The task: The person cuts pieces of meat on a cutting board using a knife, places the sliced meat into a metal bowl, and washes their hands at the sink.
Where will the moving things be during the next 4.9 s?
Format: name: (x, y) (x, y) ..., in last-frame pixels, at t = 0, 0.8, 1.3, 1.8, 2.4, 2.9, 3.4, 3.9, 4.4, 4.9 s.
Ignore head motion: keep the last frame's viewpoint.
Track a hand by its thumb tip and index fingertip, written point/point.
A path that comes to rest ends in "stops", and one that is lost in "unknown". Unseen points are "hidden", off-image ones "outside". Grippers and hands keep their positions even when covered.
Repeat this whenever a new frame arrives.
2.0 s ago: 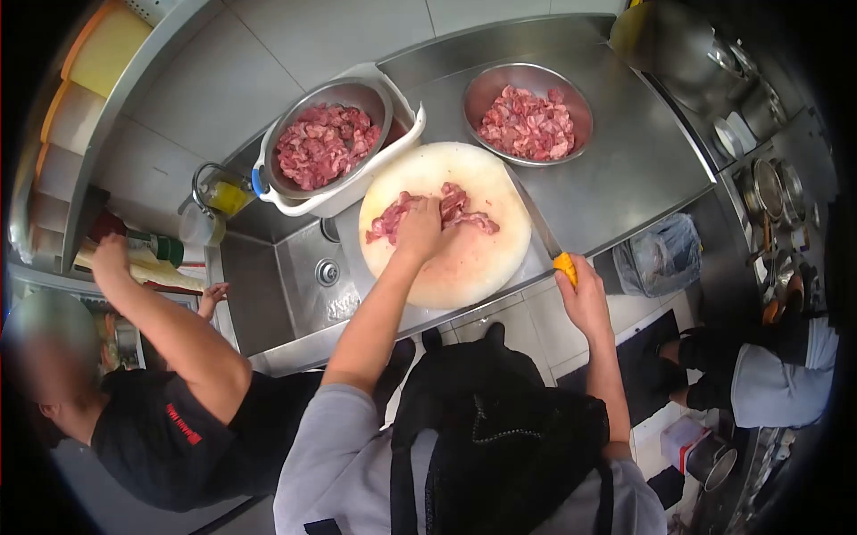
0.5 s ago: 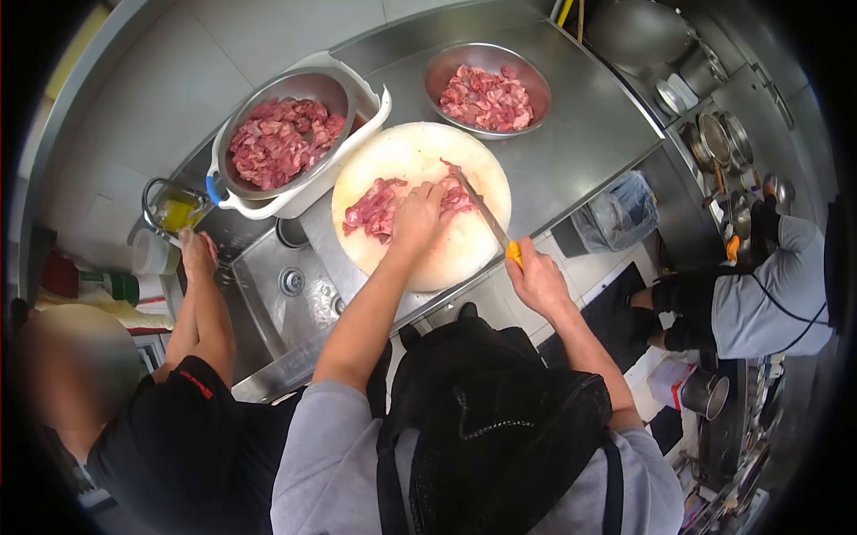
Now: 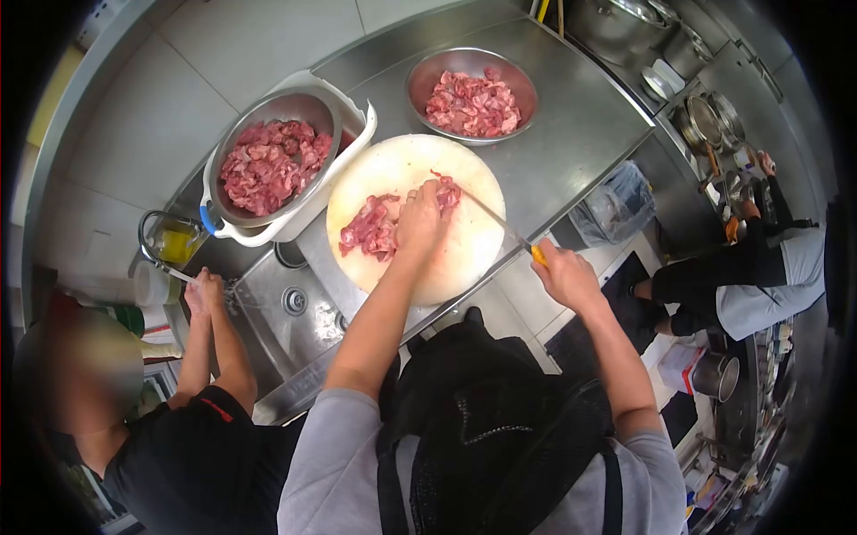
knife with yellow handle: (516, 235) (457, 227) (449, 216) (471, 237) (478, 241) (484, 250) (471, 241) (476, 232) (481, 245) (469, 248)
left hand: (457, 214)/(437, 189) (437, 216)/(430, 206) (435, 216)/(428, 208) (433, 217)/(427, 210) (434, 240)/(431, 232) (424, 228)/(415, 227) (421, 216)/(415, 214) (412, 213)/(407, 210) (417, 227)/(413, 221) (419, 227)/(418, 225)
right hand: (539, 272)/(548, 260) (470, 249)/(481, 247) (464, 239)/(473, 236) (486, 258)/(497, 256) (492, 261)/(503, 257) (503, 271)/(514, 264) (489, 264)/(501, 258) (492, 257)/(507, 252) (499, 266)/(511, 262) (488, 269)/(498, 266)

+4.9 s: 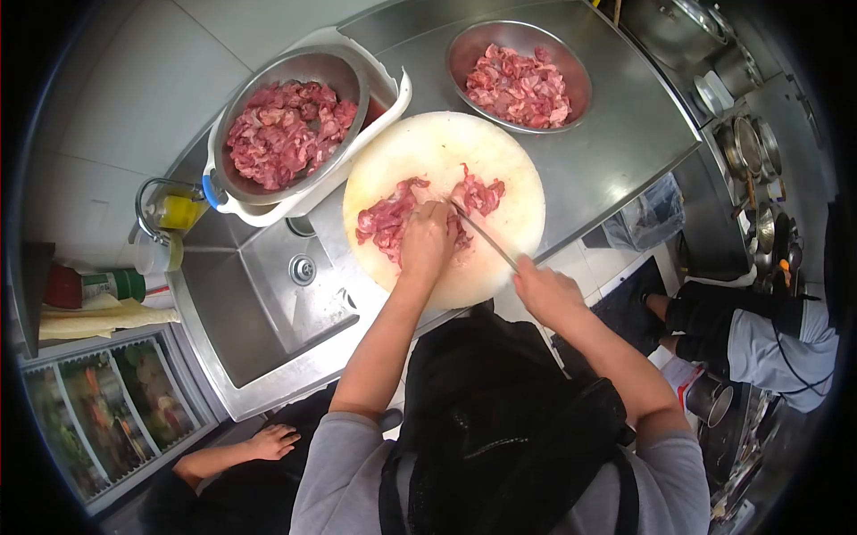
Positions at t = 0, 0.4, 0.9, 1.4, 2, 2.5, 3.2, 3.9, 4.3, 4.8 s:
knife with yellow handle: (502, 254) (518, 263) (540, 237) (525, 269) (556, 253) (526, 266) (500, 268) (513, 259) (580, 224) (607, 257)
handful of sliced raw meat: (477, 195) (477, 195) (477, 195) (477, 195) (477, 195) (477, 195) (477, 195) (477, 195) (487, 193) (511, 92)
large strip of raw meat: (387, 218) (387, 218) (387, 218) (397, 217) (391, 222) (390, 227) (390, 227) (392, 231) (398, 237) (398, 237)
left hand: (449, 223)/(449, 220) (449, 232)/(444, 224) (463, 235)/(462, 215) (430, 255)/(420, 208) (452, 214)/(438, 202) (454, 240)/(443, 227) (448, 243)/(442, 235) (439, 258)/(433, 247) (492, 209)/(481, 167) (535, 93)/(512, 94)
right hand: (519, 282)/(531, 279) (540, 294)/(551, 286) (554, 266)/(567, 261) (544, 299)/(556, 290) (566, 287)/(581, 284) (538, 296)/(552, 289) (519, 292)/(532, 286) (539, 277)/(548, 268) (588, 249)/(599, 243) (611, 288)/(618, 287)

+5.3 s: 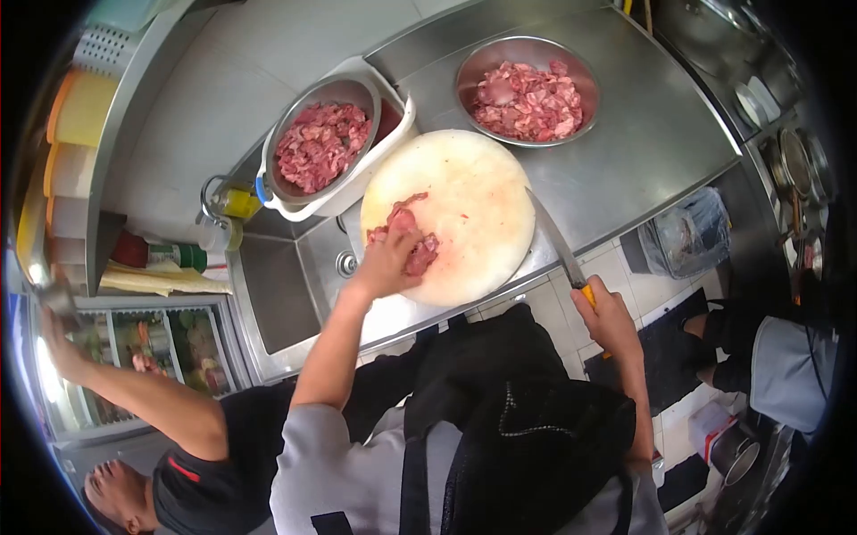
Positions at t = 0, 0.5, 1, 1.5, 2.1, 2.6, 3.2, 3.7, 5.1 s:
knife with yellow handle: (570, 263) (568, 252) (549, 257) (533, 232) (477, 176) hidden hidden (484, 178) (484, 178)
large strip of raw meat: (403, 238) (421, 223) (417, 221) (412, 227) (400, 238) stops
left hand: (420, 267)/(421, 234) (468, 236)/(453, 204) (473, 211)/(463, 196) (431, 251)/(421, 230) (344, 328)/(338, 329) (358, 455)/(356, 458) (369, 448)/(364, 448) (291, 400)/(289, 399) (249, 220)/(252, 220)
right hand: (576, 293)/(589, 294) (565, 282)/(581, 282) (544, 290)/(562, 287) (534, 265)/(553, 262) (467, 229)/(467, 199) (347, 352)/(342, 336) (346, 376)/(332, 365) (318, 349)/(302, 328) (254, 192)/(256, 193)

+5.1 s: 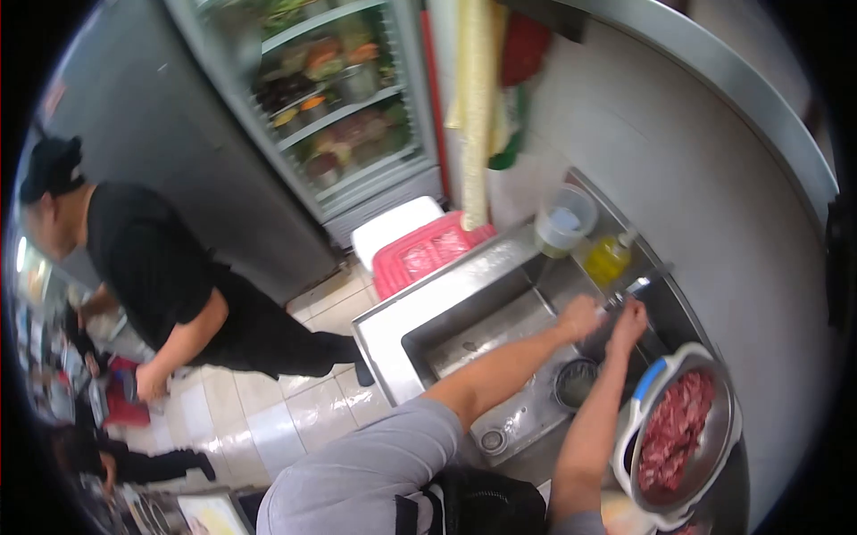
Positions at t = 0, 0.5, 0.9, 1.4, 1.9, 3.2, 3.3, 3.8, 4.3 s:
left hand: (600, 317)/(597, 312) (537, 344)/(539, 345) (500, 363)/(502, 357) (563, 338)/(560, 334) (562, 322)/(558, 321) outside outside outside outside
right hand: (629, 300)/(626, 302) (641, 294)/(633, 292) (613, 292)/(621, 288) (605, 296)/(605, 290) (632, 302)/(628, 301) outside outside outside outside

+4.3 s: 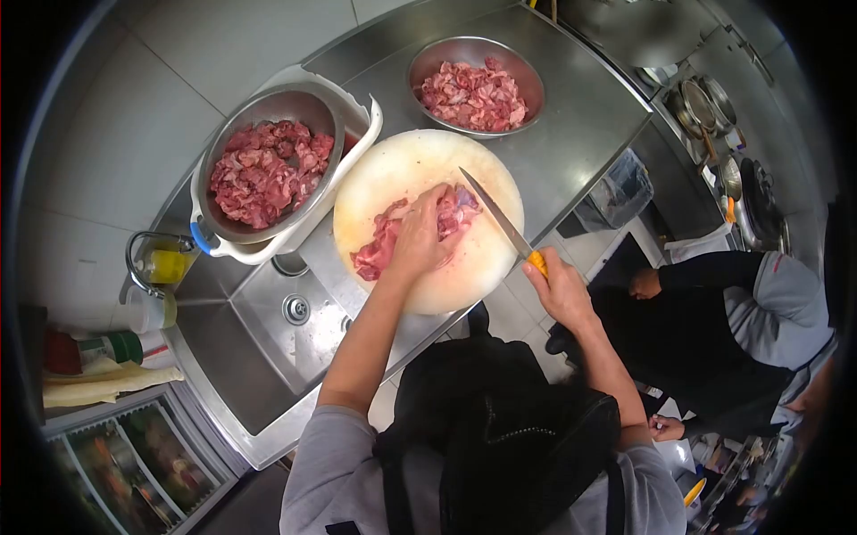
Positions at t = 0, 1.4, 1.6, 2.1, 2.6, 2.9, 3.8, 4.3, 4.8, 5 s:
knife with yellow handle: (518, 242) (480, 248) (465, 231) (470, 232) (494, 254) (499, 263) (500, 274) (501, 256) (483, 264) (476, 255)
large strip of raw meat: (408, 231) (393, 241) stops
left hand: (462, 232)/(442, 186) (447, 228)/(441, 220) (445, 226)/(440, 219) (457, 233)/(449, 223) (453, 233)/(449, 224) (451, 237)/(449, 224) (434, 250)/(434, 235) (425, 260)/(410, 240) (431, 258)/(424, 244) (430, 258)/(413, 227)
right hand: (527, 265)/(542, 261) (493, 274)/(507, 268) (483, 258)/(496, 253) (486, 257)/(498, 252) (503, 276)/(516, 272) (510, 286)/(524, 279) (519, 306)/(537, 300) (506, 283)/(526, 275) (486, 292)/(506, 284) (482, 280)/(502, 273)

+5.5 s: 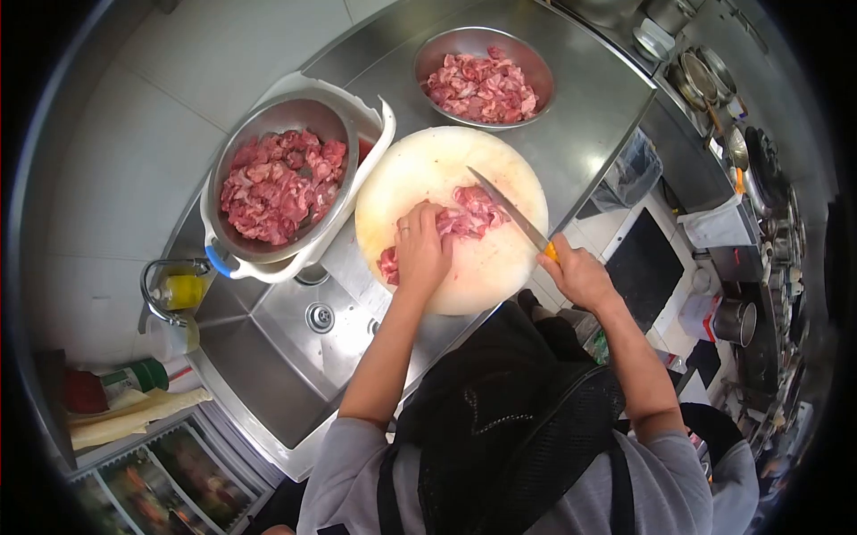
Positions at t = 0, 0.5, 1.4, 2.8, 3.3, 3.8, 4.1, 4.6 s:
knife with yellow handle: (533, 234) (529, 223) (506, 261) (495, 252) (522, 275) (540, 252) (515, 266) (508, 262)
large strip of raw meat: (415, 239) (412, 243) (408, 247) stops
left hand: (452, 235)/(441, 210) (459, 225)/(439, 211) (454, 238)/(446, 231) (457, 244)/(452, 236) (454, 244)/(449, 236) (458, 261)/(447, 249) (461, 248)/(449, 236) (463, 243)/(456, 235)
right hand: (540, 260)/(556, 252) (537, 252)/(552, 244) (519, 283)/(533, 274) (515, 280)/(528, 272) (537, 298)/(552, 288) (555, 276)/(570, 268) (530, 285)/(546, 277) (529, 289)/(543, 282)

